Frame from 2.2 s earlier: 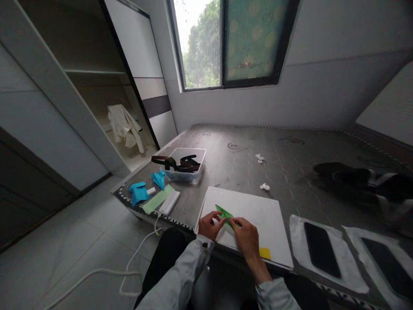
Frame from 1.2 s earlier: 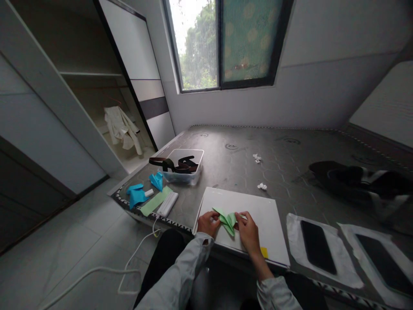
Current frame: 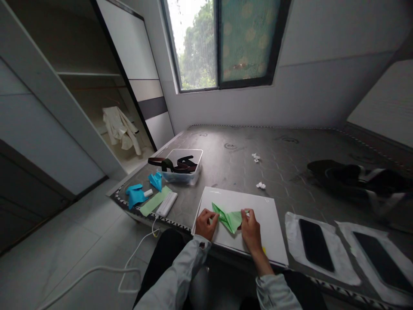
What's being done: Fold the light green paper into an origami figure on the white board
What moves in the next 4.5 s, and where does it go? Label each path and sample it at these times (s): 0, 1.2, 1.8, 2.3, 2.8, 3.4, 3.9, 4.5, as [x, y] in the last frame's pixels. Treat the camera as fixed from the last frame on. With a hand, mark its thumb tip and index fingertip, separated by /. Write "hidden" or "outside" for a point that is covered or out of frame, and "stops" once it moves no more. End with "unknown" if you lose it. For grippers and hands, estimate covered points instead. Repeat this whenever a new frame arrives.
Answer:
light green creased origami paper: [228, 220] [229, 221] [228, 211] [220, 217] [218, 225] [225, 228] [214, 216] [220, 210]
left hand: [216, 214]/[218, 216] [222, 218]/[221, 220] [209, 212]/[212, 215] [207, 213]/[205, 217] [209, 202]/[209, 212] [207, 198]/[208, 208] [196, 198]/[196, 204] [198, 206]/[194, 212]
right hand: [242, 209]/[241, 213] [238, 211]/[238, 214] [249, 208]/[249, 212] [234, 212]/[232, 212] [228, 216]/[221, 213] [233, 224]/[228, 209] [230, 221]/[226, 215] [241, 209]/[240, 211]

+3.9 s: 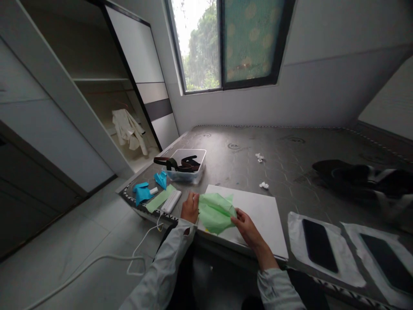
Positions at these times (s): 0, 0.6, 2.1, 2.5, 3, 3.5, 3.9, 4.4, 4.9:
light green creased origami paper: [216, 213] [222, 207] [217, 216] [222, 212] [226, 222] [229, 219] [229, 219] [228, 210] [231, 220]
left hand: [199, 195]/[198, 201] [200, 203]/[197, 208] [201, 204]/[200, 202] [202, 208]/[201, 210] [210, 215]/[208, 216] unknown
right hand: [231, 218]/[227, 212] [242, 206]/[241, 209] [236, 217]/[229, 210] [245, 206]/[239, 208] [236, 214]/[234, 217] [244, 209]/[239, 208] [245, 212]/[244, 210] [259, 201]/[245, 201] [236, 213]/[234, 210]

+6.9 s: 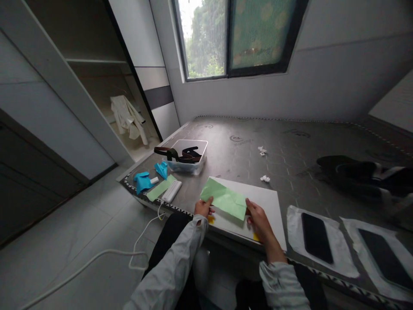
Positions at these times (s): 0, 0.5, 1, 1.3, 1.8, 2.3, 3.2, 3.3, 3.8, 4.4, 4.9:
light green creased origami paper: [224, 199] [235, 199] [239, 202] [238, 201] [236, 203] [236, 199] [228, 201] [229, 201] [232, 206] [233, 205] [229, 205]
left hand: [216, 195]/[214, 203] [220, 203]/[220, 212] [221, 211]/[215, 192] [225, 211]/[225, 211] [224, 205]/[217, 201] [225, 205]/[219, 207] [220, 201]/[220, 207] [217, 199]/[220, 203] [224, 206]/[224, 206] [228, 218]/[214, 190] [222, 203]/[217, 205]
right hand: [245, 200]/[239, 203] [236, 200]/[235, 198] [241, 205]/[241, 204] [238, 208]/[236, 203] [235, 208]/[231, 205] [236, 203]/[236, 207] [236, 209]/[233, 206] [238, 205]/[238, 204] [236, 204]/[237, 205] [235, 205]/[234, 211] [232, 206]/[228, 213]

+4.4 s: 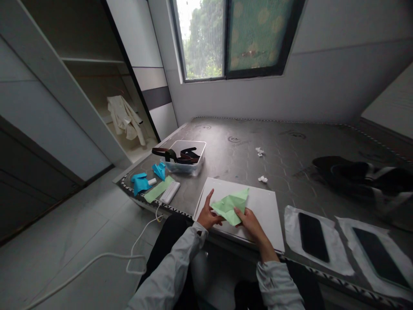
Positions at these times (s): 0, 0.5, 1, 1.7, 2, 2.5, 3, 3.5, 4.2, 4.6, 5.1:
light green creased origami paper: [231, 206] [228, 206] [229, 207] [221, 209] [220, 209] [220, 208] [221, 204] [222, 206] [226, 214] [226, 214] [225, 218]
left hand: [226, 219]/[212, 191] [220, 204]/[215, 206] [220, 206]/[222, 206] [220, 203]/[220, 204] [221, 204]/[220, 203] [221, 204]/[220, 204] [223, 206]/[221, 203] [218, 205]/[218, 203] [214, 210]/[220, 204] [214, 206]/[220, 205] [220, 207]/[218, 200]
right hand: [233, 206]/[233, 212] [231, 207]/[226, 214] [234, 205]/[232, 209] [219, 213]/[221, 203] [219, 213]/[220, 202] [220, 213]/[222, 202] [222, 215]/[219, 204] [230, 209]/[226, 201] [240, 217]/[230, 205] [237, 206]/[231, 204] [233, 212]/[229, 206]

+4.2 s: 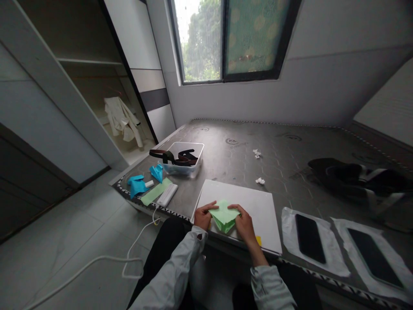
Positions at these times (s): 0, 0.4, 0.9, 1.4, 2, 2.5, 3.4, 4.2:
left hand: [213, 212]/[218, 206] [212, 208]/[218, 207] [218, 209]/[216, 202] [216, 208]/[215, 202] [216, 208]/[215, 203] [216, 205]/[217, 203] [226, 222]/[221, 209] [221, 209]/[220, 210]
right hand: [238, 219]/[228, 207] [235, 208]/[229, 206] [231, 214]/[227, 208] [229, 230]/[224, 213] [228, 228]/[225, 218] [231, 211]/[230, 215] [232, 206]/[228, 205] [228, 211]/[226, 208]

